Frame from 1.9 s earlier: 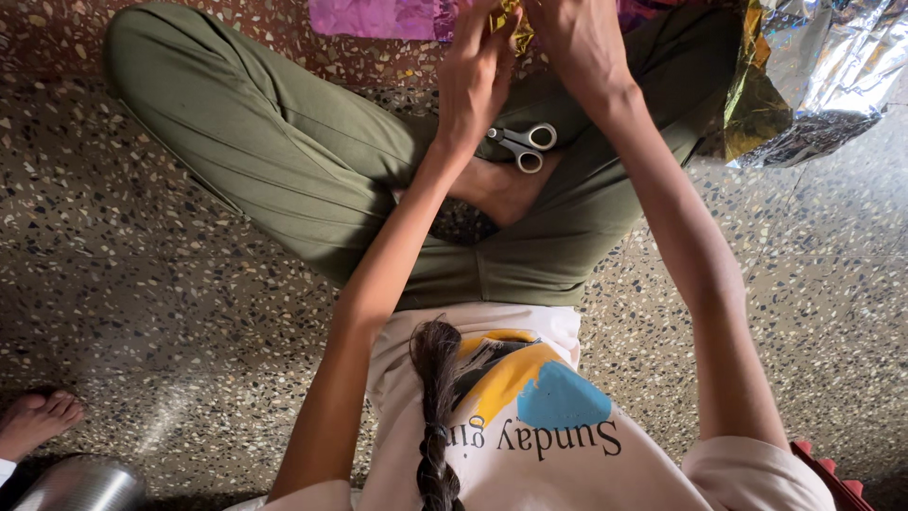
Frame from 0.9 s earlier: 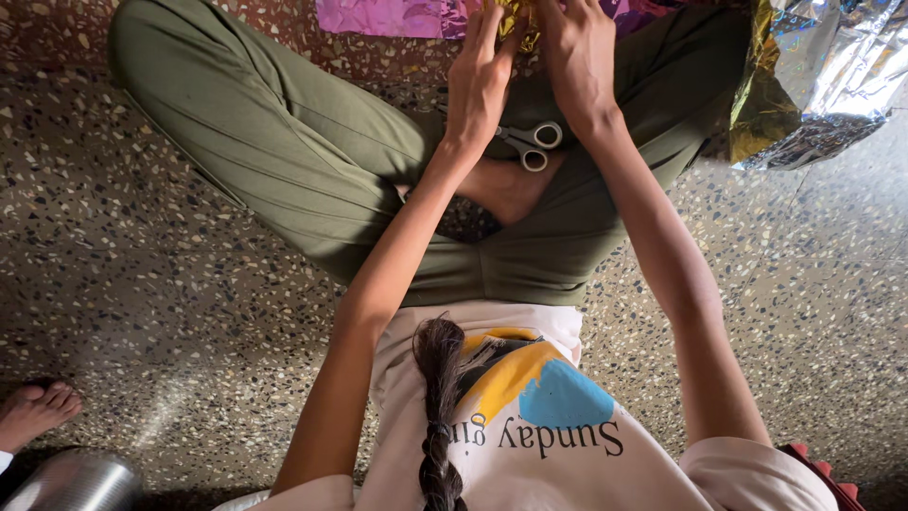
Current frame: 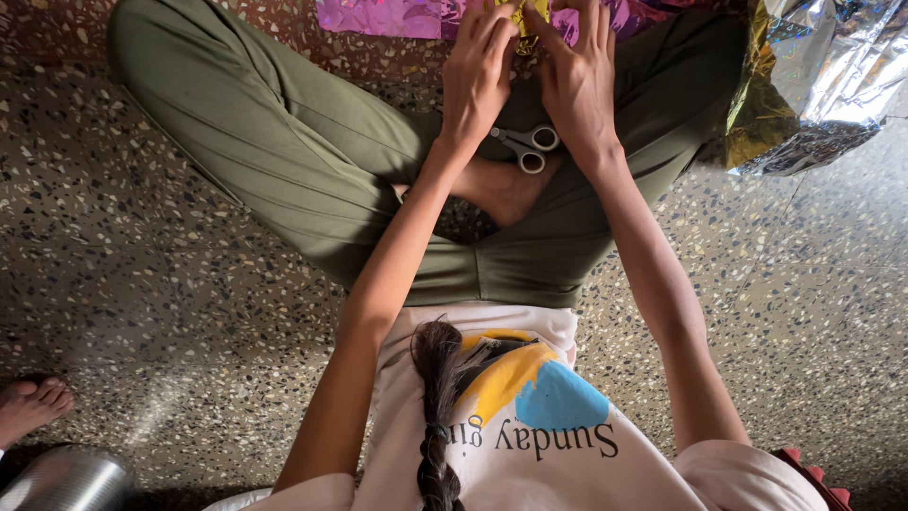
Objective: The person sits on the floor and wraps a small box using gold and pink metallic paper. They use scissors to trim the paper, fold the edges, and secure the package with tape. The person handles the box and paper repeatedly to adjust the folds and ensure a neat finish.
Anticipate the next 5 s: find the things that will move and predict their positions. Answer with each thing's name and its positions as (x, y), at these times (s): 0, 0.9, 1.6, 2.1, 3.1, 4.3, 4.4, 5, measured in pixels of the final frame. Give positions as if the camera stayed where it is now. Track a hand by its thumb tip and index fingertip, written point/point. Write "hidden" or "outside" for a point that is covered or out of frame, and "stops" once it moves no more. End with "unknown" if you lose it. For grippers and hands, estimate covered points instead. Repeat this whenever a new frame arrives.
small box wrapped in gold foil: (524, 20) (521, 6) (524, 10) (541, 5) outside outside outside (538, 41)
long brown cardboard box: hidden hidden hidden hidden hidden (871, 240) (823, 259) (645, 354)
left hand: (506, 42)/(514, 21) (489, 56)/(527, 4) (523, 47)/(529, 13) (535, 33)/(542, 0) (525, 25)/outside (553, 5)/outside (554, 10)/outside (529, 73)/(538, 40)
right hand: (551, 59)/(535, 15) (574, 57)/(555, 30) (589, 125)/(582, 102) (652, 136)/(648, 103) unknown

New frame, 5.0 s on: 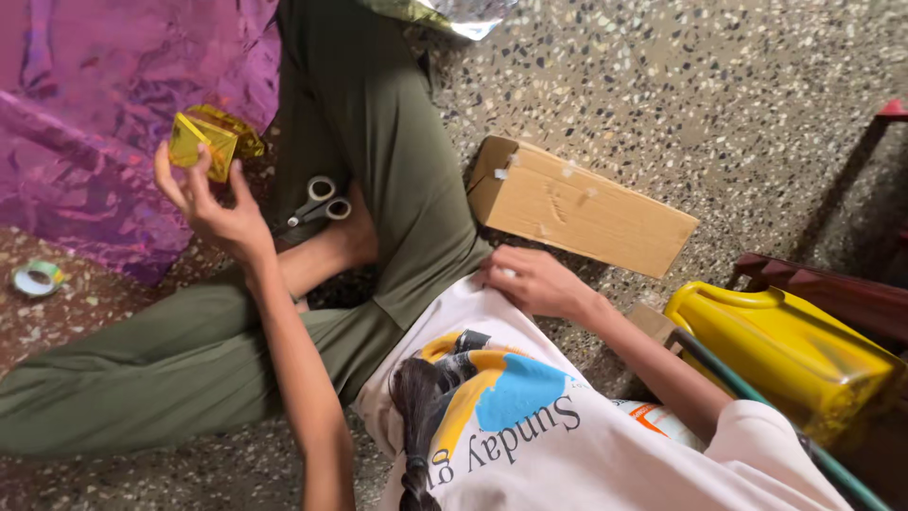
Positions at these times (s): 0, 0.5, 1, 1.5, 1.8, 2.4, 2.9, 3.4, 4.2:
small box wrapped in gold foil: (209, 143) (230, 141) (228, 142) (236, 135) (230, 144) (215, 150) (222, 151) (231, 152) (235, 160)
left hand: (237, 162)/(204, 146) (253, 163)/(223, 147) (256, 164)/(227, 151) (258, 153)/(228, 137) (257, 161)/(225, 146) (260, 164)/(221, 145) (261, 160)/(224, 148) (259, 160)/(213, 147) (257, 164)/(208, 142)
right hand: (495, 289)/(490, 275) (501, 193)/(531, 183) (538, 179)/(541, 178) (437, 150)/(435, 146) (231, 114)/(223, 105) (213, 128)/(200, 121) (225, 138)/(207, 133) (244, 137)/(218, 133) (258, 174)/(226, 148)

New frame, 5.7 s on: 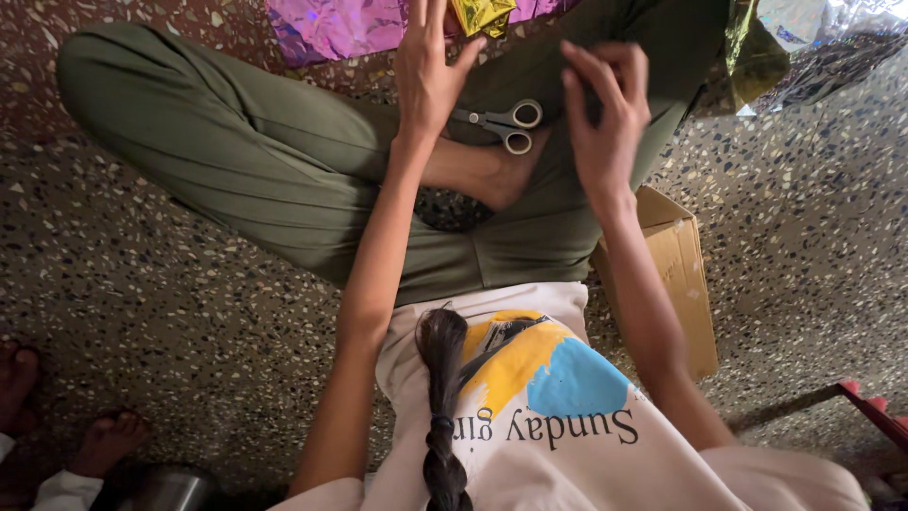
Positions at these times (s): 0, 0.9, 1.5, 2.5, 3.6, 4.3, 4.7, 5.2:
small box wrapped in gold foil: (482, 13) (425, 2) outside (531, 34) (522, 22) (536, 15) (539, 2) hidden
long brown cardboard box: (661, 284) (685, 233) (684, 288) stops
pink metallic wrapping sheet: (362, 26) (362, 26) (362, 26) (362, 26) (362, 26) (362, 26) (422, 33) (517, 15)
left hand: (482, 36)/outside (442, 56)/outside (504, 47)/outside (521, 65)/(519, 2) (524, 36)/outside (525, 31)/outside (524, 9)/outside outside
right hand: (569, 78)/(571, 52) (771, 266)/(770, 264) (713, 264)/(718, 263) (560, 18)/(575, 16) (544, 10)/(552, 8) outside/(626, 2) (666, 11)/outside outside

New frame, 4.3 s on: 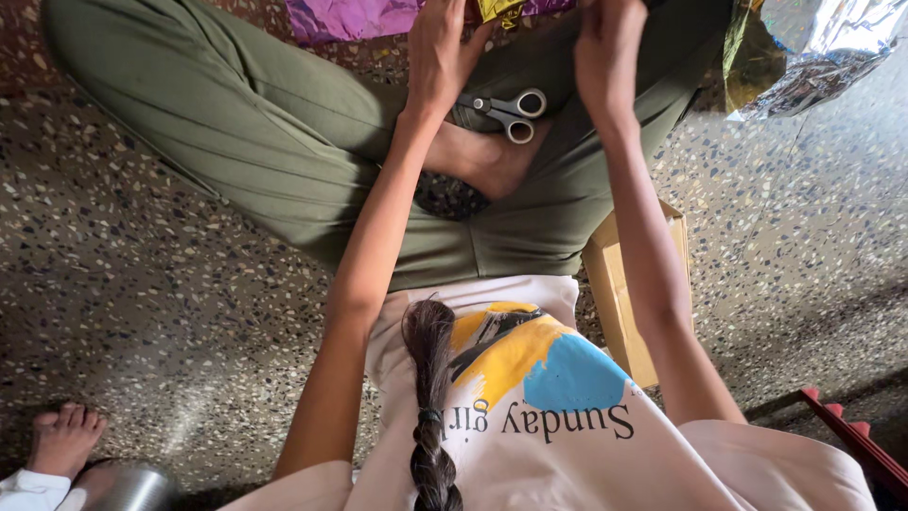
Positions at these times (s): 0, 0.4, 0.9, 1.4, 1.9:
pink metallic wrapping sheet: (369, 17) (371, 13) (477, 6) (448, 8) (438, 12)
left hand: (488, 25)/outside (484, 0)/outside outside outside outside
right hand: outside/(586, 0) (621, 11)/outside outside (503, 17)/(503, 2) (491, 35)/outside

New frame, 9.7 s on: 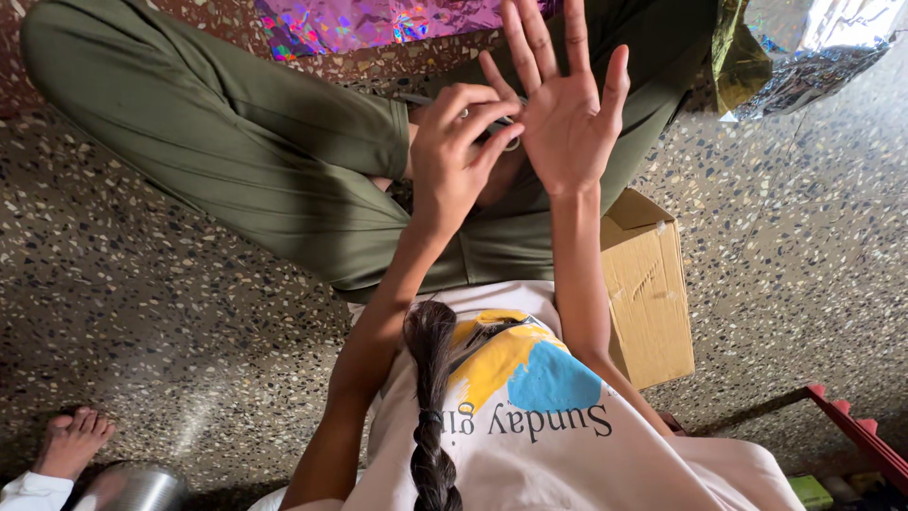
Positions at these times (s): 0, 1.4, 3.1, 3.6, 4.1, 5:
left hand: (518, 128)/(508, 108) (245, 90)/(229, 68) outside outside outside outside
right hand: (628, 50)/outside (569, 60)/(569, 34) outside outside outside outside

